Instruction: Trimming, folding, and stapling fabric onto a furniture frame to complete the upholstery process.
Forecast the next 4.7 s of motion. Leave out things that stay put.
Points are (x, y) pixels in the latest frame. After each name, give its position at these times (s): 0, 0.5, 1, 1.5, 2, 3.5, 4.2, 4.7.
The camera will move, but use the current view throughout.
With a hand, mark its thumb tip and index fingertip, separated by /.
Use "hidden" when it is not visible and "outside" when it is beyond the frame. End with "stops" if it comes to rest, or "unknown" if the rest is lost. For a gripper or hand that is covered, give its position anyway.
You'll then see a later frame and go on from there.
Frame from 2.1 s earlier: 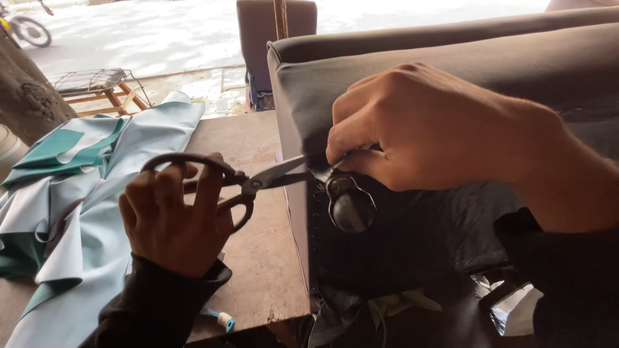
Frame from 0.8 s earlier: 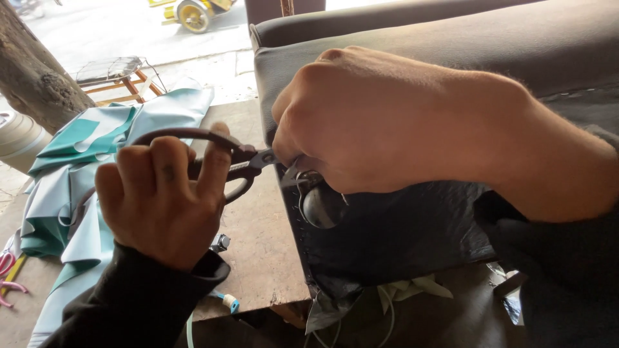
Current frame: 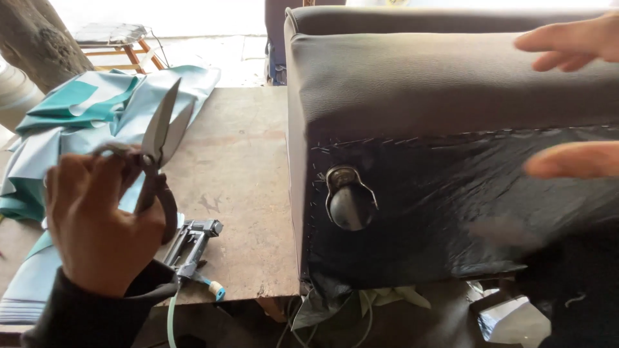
scissors with maroon handles: (152, 162) (236, 261) (240, 253) (250, 254) stops
pneumatic staple gun: (191, 251) (191, 251) (191, 251) (191, 251) hidden (257, 232) (244, 224) (264, 243)
left hand: (146, 182)/(138, 167) (250, 269)/(244, 280) (251, 263)/(245, 267) unknown
right hand: (499, 41)/(513, 64) (322, 150)/(293, 74) (294, 146)/(284, 83) (338, 158)/(302, 94) (343, 155)/(316, 95) (365, 148)/(351, 74) (367, 150)/(353, 76) (451, 110)/(432, 65)

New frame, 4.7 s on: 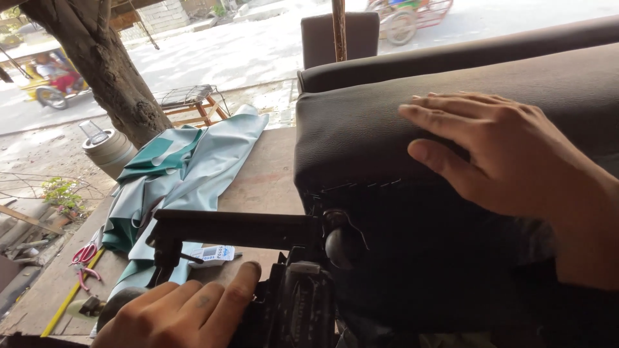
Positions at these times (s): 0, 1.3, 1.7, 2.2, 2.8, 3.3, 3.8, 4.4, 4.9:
pneumatic staple gun: (253, 276) (308, 253) (332, 277) (201, 329) outside (264, 300) (265, 289) stops
black lining fabric flap: (352, 334) (352, 334) (352, 334) (352, 334) (349, 341) outside (358, 343) (354, 334) (352, 340)
left hand: (227, 295)/(251, 266) (281, 285)/(313, 233) (335, 322)/(328, 261) outside/(205, 318) outside (256, 327)/(258, 298) (280, 302)/(274, 276) (362, 341)/(348, 328) (344, 347)/(345, 342)
right hand: (415, 152)/(398, 112) (417, 195)/(413, 117) (428, 214)/(421, 134) unknown

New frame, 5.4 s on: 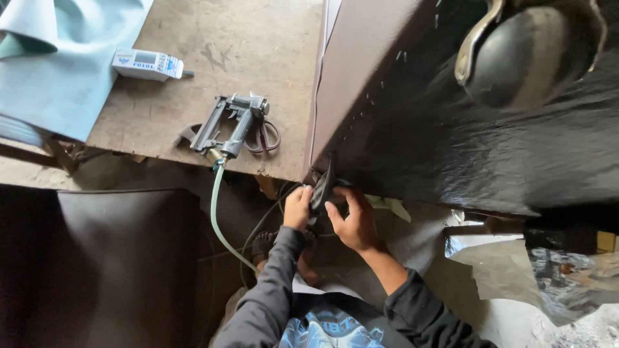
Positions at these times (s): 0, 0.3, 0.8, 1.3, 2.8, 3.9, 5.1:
pneumatic staple gun: (230, 126) (230, 126) (230, 126) (230, 126) (230, 126) (230, 126) (225, 87)
black lining fabric flap: (323, 191) (324, 189) (329, 193) (317, 182) (313, 180) stops
left hand: (310, 186)/(313, 194) (309, 199)/(307, 189) (318, 187)/(316, 185) (317, 185)/(310, 182) (309, 184)/(309, 189) (317, 172)/(299, 156) (231, 115)/(218, 97)
right hand: (328, 204)/(334, 192) (335, 200)/(335, 195) (344, 198)/(342, 194) (321, 184)/(324, 184) (308, 186)/(322, 191) (310, 169)/(321, 182) (311, 172)/(311, 183)

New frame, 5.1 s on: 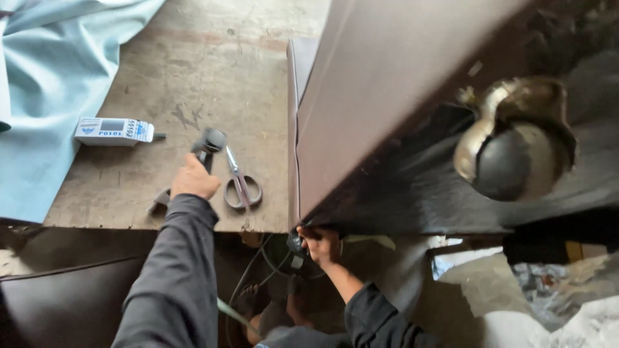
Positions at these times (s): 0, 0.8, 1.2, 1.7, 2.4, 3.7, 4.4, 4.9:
pneumatic staple gun: (203, 155) (293, 282) (289, 277) (291, 280) (299, 275) (285, 281) (284, 277) (277, 291)
black lining fabric flap: (300, 239) (308, 235) (308, 239) (307, 237) (307, 230) (308, 238) (308, 236) (306, 251)
left hand: (212, 182)/(196, 164) (290, 319)/(294, 277) (294, 308)/(289, 276) (296, 309)/(291, 275) (303, 310)/(301, 274) (291, 310)/(289, 276) (293, 306)/(287, 275) (285, 317)/(278, 284)
right hand: (299, 229)/(301, 241) (305, 233)/(305, 243) (305, 237)/(303, 243) (304, 239)/(301, 242) (306, 237)/(303, 241) (304, 240)/(304, 247) (304, 237)/(302, 246) (299, 241)/(306, 254)

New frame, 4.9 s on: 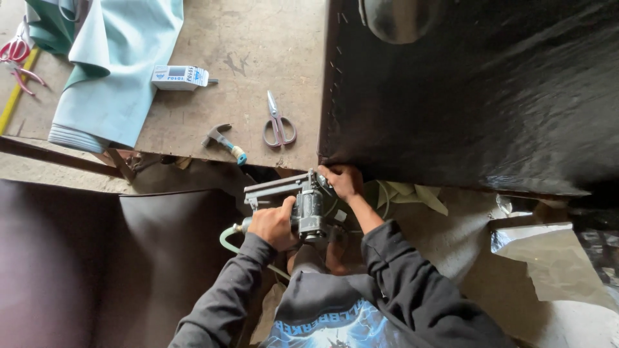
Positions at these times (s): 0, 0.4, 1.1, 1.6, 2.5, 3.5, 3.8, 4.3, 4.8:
pneumatic staple gun: (290, 203) (294, 205) (297, 196) (298, 196) (269, 237) (176, 155) (191, 135) (186, 134) (201, 106)
black lining fabric flap: (325, 178) (327, 178) (329, 174) (329, 173) (316, 179) (323, 189) (323, 187) (327, 191) (331, 181)
left hand: (298, 228)/(293, 199) (294, 231)/(296, 201) (300, 220)/(299, 196) (300, 222)/(301, 194) (269, 253)/(267, 232) (182, 177)/(178, 174) (198, 153)/(194, 130) (195, 155)/(205, 126) (209, 126)/(217, 98)
right hand: (319, 167)/(325, 181) (327, 170)/(334, 178) (328, 172)/(333, 174) (327, 169)/(335, 176) (323, 164)/(337, 181) (340, 199)/(336, 201) (334, 198)/(333, 202) (332, 181)/(337, 187) (319, 181)/(329, 193)

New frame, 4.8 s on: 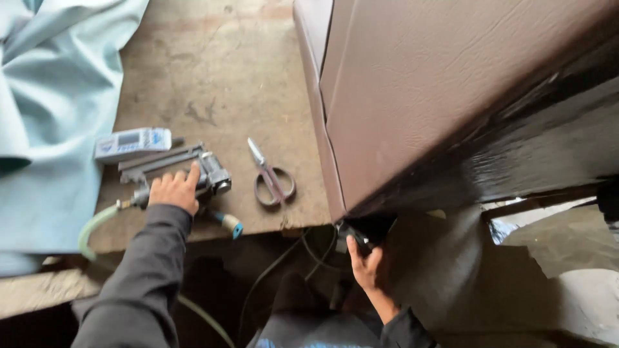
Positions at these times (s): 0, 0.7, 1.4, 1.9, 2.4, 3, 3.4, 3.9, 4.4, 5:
scissors with maroon handles: (269, 176) (269, 176) (269, 176) (273, 174) (262, 202) (285, 222) (296, 222) (310, 228) (297, 230) (290, 230)
pneumatic staple gun: (177, 177) (210, 189) (236, 252) stops
black lining fabric flap: (363, 232) (371, 225) (353, 241) (359, 226) (360, 226) (356, 227) (357, 228) (358, 228) (355, 230) (351, 234)
left hand: (190, 197)/(194, 161) (219, 185)/(204, 167) (275, 210)/(272, 193) (284, 197)/(261, 191) (261, 228)/(253, 233) (267, 236)/(273, 240) (283, 233)/(285, 237) (300, 241)/(299, 240) (285, 239)/(283, 241) (270, 242)/(277, 244)
right hand: (350, 236)/(364, 248) (384, 228)/(388, 244) (341, 255)/(351, 253) (344, 243)/(337, 243) (333, 244)/(334, 243) (339, 244)/(331, 243) (338, 244)/(331, 243) (339, 244)/(333, 243) (338, 247)/(336, 242) (340, 250)/(337, 245)

